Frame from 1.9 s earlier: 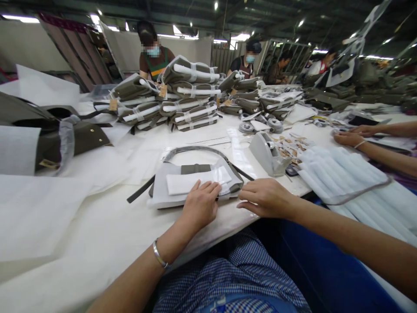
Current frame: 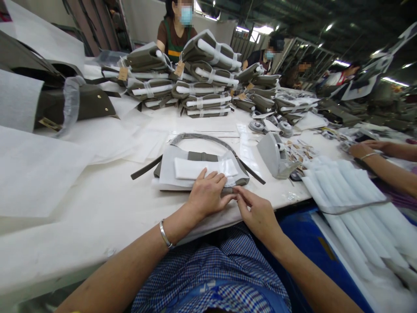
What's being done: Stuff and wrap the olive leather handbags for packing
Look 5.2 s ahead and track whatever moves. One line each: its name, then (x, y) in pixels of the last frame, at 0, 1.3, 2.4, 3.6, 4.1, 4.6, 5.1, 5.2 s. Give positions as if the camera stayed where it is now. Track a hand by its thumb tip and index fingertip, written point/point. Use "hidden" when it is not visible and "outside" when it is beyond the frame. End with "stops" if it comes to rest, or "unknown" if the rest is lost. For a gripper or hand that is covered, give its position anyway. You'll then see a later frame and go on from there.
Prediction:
piece of clear tape: (233, 193) (232, 194) (235, 187) (232, 183) (231, 181) (227, 175) stops
left hand: (236, 196)/(230, 181) (228, 193)/(230, 181) (234, 200)/(229, 181) (233, 198)/(229, 181) (229, 189)/(228, 182) stops
right hand: (241, 197)/(234, 188) (237, 197)/(236, 196) (237, 188)/(245, 190) (240, 188)/(242, 187) (244, 181)/(242, 186) (231, 172)/(231, 174) (226, 170)/(224, 170) (226, 170)/(222, 167)

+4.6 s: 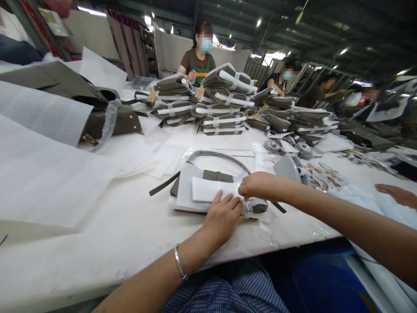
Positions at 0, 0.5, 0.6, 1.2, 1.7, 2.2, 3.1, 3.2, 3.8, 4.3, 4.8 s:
olive handbag with white foam wrap: (216, 191) (218, 192) (218, 192) (217, 191) (213, 194) (221, 190) (214, 193) (217, 191) (221, 187) (223, 184) (220, 175)
thin white wrapping strip: hidden hidden hidden hidden hidden hidden hidden hidden hidden (280, 194) (273, 186)
piece of clear tape: (242, 199) (242, 197) (243, 197) (245, 190) hidden hidden hidden hidden hidden hidden hidden
right hand: (247, 196)/(247, 198) (241, 193)/(238, 192) (241, 193)/(237, 189) (244, 183)/(241, 184) (249, 216)/(244, 200) (249, 217)/(245, 207) (242, 201)/(238, 188) (242, 200)/(239, 188) (254, 207)/(245, 196) (233, 213)/(235, 208) (262, 210)/(261, 198)

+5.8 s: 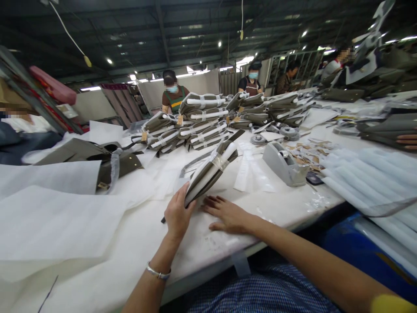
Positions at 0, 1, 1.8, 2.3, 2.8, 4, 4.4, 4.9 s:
olive handbag with white foam wrap: (210, 172) (225, 196) (222, 199) (226, 197) (226, 198) (228, 199) stops
thin white wrapping strip: (231, 239) (230, 248) (201, 183) (208, 202) stops
left hand: (191, 199)/(187, 183) (214, 220)/(220, 208) (215, 221)/(221, 211) (215, 221)/(220, 209) (213, 223)/(217, 210) (214, 225)/(217, 210) stops
right hand: (210, 231)/(202, 207) (220, 196)/(214, 196) (193, 173)/(197, 174) (206, 198)/(205, 201) (215, 206)/(208, 209) (207, 198)/(206, 200) (238, 253)/(226, 237) (233, 247)/(226, 248)

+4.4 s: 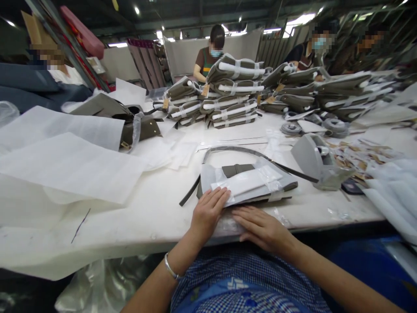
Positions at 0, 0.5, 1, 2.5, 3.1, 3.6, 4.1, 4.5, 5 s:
thin white wrapping strip: (222, 184) (221, 183) (221, 183) (228, 196) (230, 191) (223, 190) stops
piece of clear tape: hidden hidden hidden hidden hidden (331, 158) (342, 175) (353, 190) (354, 200)
right hand: (243, 236)/(234, 220) (239, 229)/(231, 229) (239, 231)/(228, 231) (225, 189)/(227, 191) (232, 180)/(232, 181) (334, 153)/(334, 159) unknown

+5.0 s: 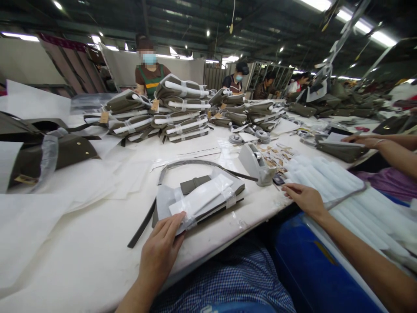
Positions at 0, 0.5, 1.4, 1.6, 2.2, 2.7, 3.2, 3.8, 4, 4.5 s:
piece of clear tape: (280, 189) (239, 218) (182, 221) (185, 219) (185, 213) (181, 205) (182, 203) hidden hidden hidden
left hand: (181, 228)/(183, 214) (178, 236)/(182, 208) (187, 227)/(179, 207) (188, 228)/(181, 213) (188, 227)/(181, 214) (187, 227)/(184, 217) (186, 226)/(186, 215) (184, 229)/(181, 214) (177, 231)/(181, 215) (156, 206)/(155, 197)
right hand: (283, 187)/(283, 187) (243, 217)/(243, 216) (190, 216)/(192, 222) (184, 214)/(191, 219) (183, 207)/(182, 207) (173, 201)/(177, 194) (178, 209)/(169, 187) (188, 232)/(183, 214) (192, 220)/(182, 217) (231, 190)/(226, 180)

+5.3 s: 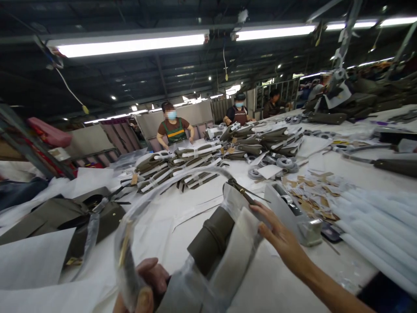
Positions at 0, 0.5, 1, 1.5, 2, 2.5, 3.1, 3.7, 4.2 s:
olive handbag with white foam wrap: (218, 252) (215, 242) (211, 229) (225, 283) (230, 295) (232, 283) (202, 255) (207, 244) hidden
coiled strap in plastic wrap: (256, 174) (255, 172) (237, 175) (214, 219) (212, 218) (205, 210) (183, 224) (195, 220) hidden
right hand: (260, 225)/(252, 211) (246, 175)/(249, 172) (238, 183)/(238, 179) (226, 235)/(220, 225) (220, 235)/(213, 226) (215, 234)/(204, 224) (312, 197)/(302, 194) (261, 180)/(260, 180) (251, 184)/(251, 181)

